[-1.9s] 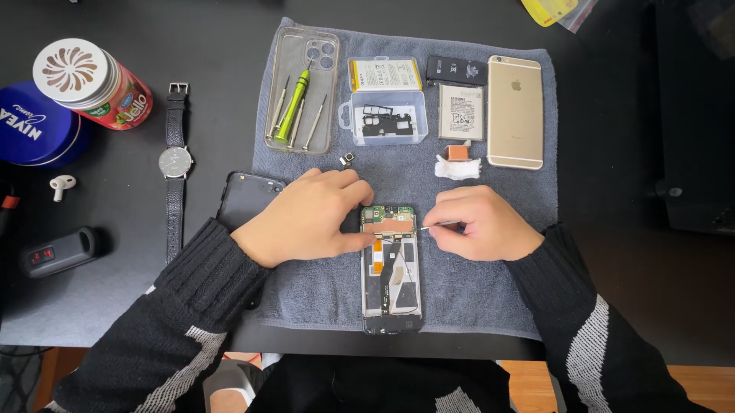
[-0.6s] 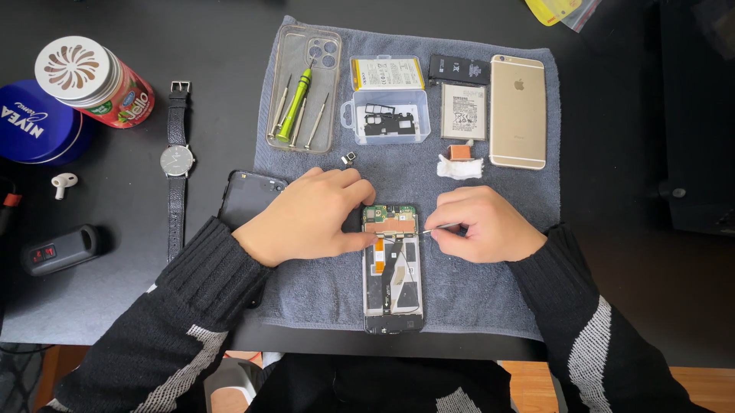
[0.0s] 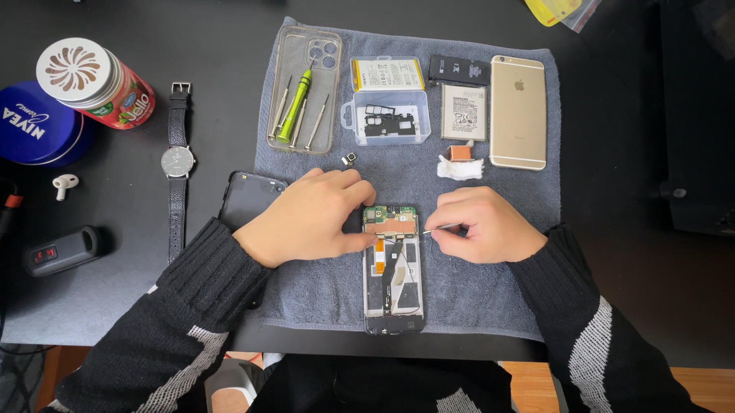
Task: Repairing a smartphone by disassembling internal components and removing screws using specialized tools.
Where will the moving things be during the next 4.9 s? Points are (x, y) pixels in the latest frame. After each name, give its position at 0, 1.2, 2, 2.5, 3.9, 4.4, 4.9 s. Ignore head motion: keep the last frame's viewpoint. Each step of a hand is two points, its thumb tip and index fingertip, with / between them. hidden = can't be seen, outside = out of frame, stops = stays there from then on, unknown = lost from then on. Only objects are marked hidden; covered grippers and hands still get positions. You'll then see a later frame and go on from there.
thin silver screwdriver: (443, 227) (443, 228) (444, 228) (445, 198) (454, 223) (453, 261) (447, 281)
left hand: (372, 242)/(364, 209) (371, 239)/(364, 210) (370, 241)/(363, 210) (384, 223)/(378, 187) (389, 240)/(383, 203) (389, 277)/(380, 242) (378, 298)/(368, 259)
right hand: (433, 228)/(434, 239) (433, 229)/(430, 237) (432, 229)/(430, 237) (436, 202)/(433, 207) (446, 221)/(444, 230) (447, 254)/(448, 268) (433, 285)/(431, 287)

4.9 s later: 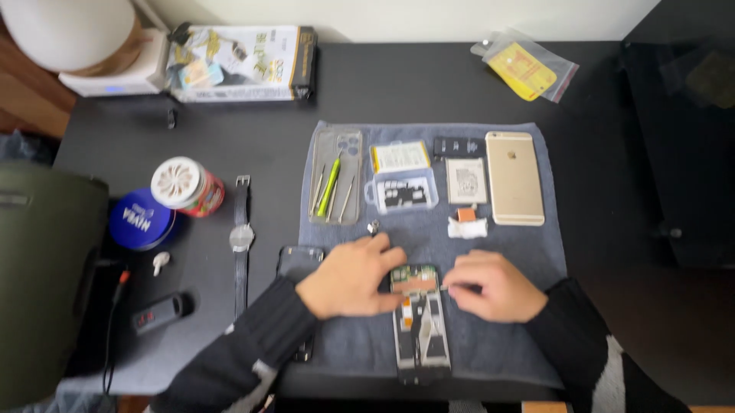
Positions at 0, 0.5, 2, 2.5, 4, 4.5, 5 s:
thin silver screwdriver: (458, 287) (462, 251) (451, 262) (454, 267) (461, 261) (460, 260) (462, 266)
left hand: (401, 303)/(391, 272) (415, 281)/(407, 245) (403, 284)/(397, 255) (404, 278)/(395, 249) (396, 243)/(388, 192) (404, 268)/(399, 239) (403, 286)/(400, 253)
right hand: (447, 290)/(446, 292) (458, 256)/(457, 257) (448, 268)/(444, 269) (451, 268)/(453, 273) (453, 262)/(455, 267) (453, 264)/(453, 266) (454, 270)/(458, 272)

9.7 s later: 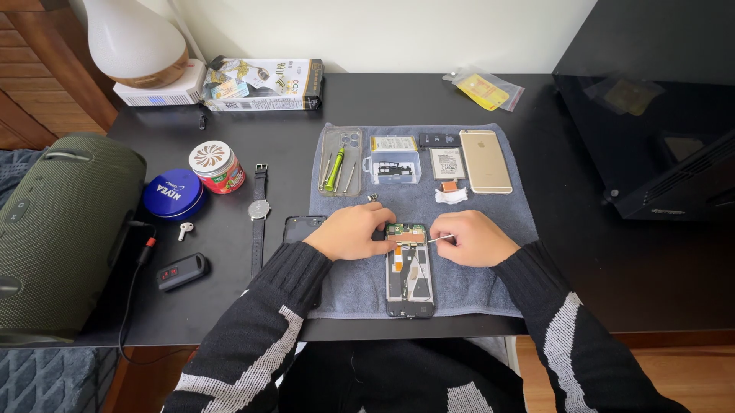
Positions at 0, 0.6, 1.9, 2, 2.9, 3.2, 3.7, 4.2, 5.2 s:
right hand: (441, 241)/(442, 243) (440, 241)/(441, 243) (441, 241)/(443, 242) (442, 241)/(443, 242) (442, 241)/(443, 242) (442, 241)/(443, 242) (442, 242)/(442, 242) (441, 242)/(443, 243) (437, 229)/(435, 228)

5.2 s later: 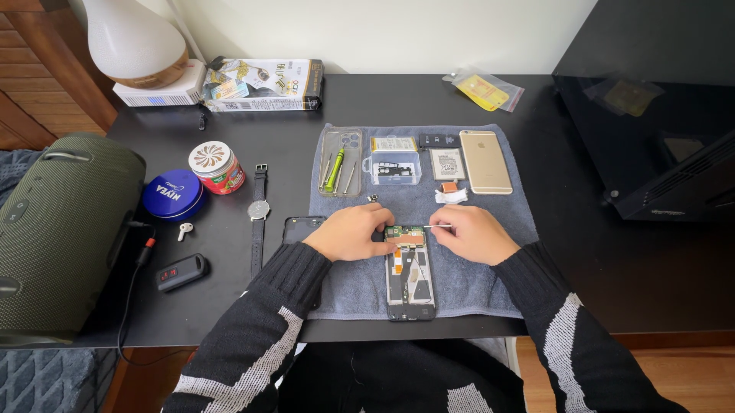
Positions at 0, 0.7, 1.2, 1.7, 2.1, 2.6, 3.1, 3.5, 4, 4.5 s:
small white wipe: (451, 196) (451, 196) (451, 196) (451, 196) (446, 199) (441, 201) (439, 199) (441, 196) (445, 203) (440, 207)
small phone camera module: (373, 197) (373, 197) (373, 197) (373, 197) (372, 204) (370, 211) (406, 199) (433, 197) (433, 202) (432, 207)
left hand: (393, 249)/(389, 228) (392, 249)/(389, 227) (394, 239)/(389, 219) (363, 208)/(370, 196) (359, 211)/(369, 204) (361, 211)/(363, 207) (398, 202)/(406, 196) (427, 201)/(427, 199) (428, 206)/(426, 203) (430, 211)/(428, 204)
right hand: (437, 229)/(435, 229) (438, 231)/(436, 230) (439, 228)/(436, 227) (454, 218)/(447, 216) (453, 210)/(443, 195) (449, 207)/(449, 205) (441, 199)/(439, 189) (449, 195)/(442, 194) (439, 207)/(433, 201) (441, 201)/(432, 205)

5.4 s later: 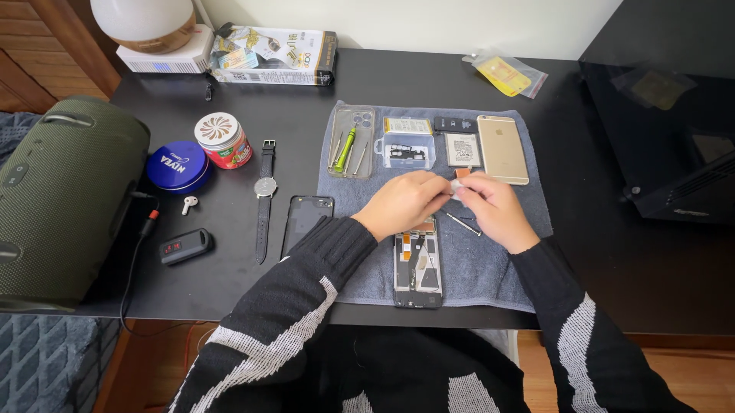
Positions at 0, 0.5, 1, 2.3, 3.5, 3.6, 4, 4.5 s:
small white wipe: (456, 188) (458, 193) (457, 200) (457, 198) (456, 211) (456, 211) (454, 214) (450, 216)
right hand: (458, 188)/(452, 190) (453, 198)/(449, 190) (453, 196)/(448, 199) (461, 187)/(452, 196) (457, 195)/(450, 186) (452, 202)/(449, 187) stops

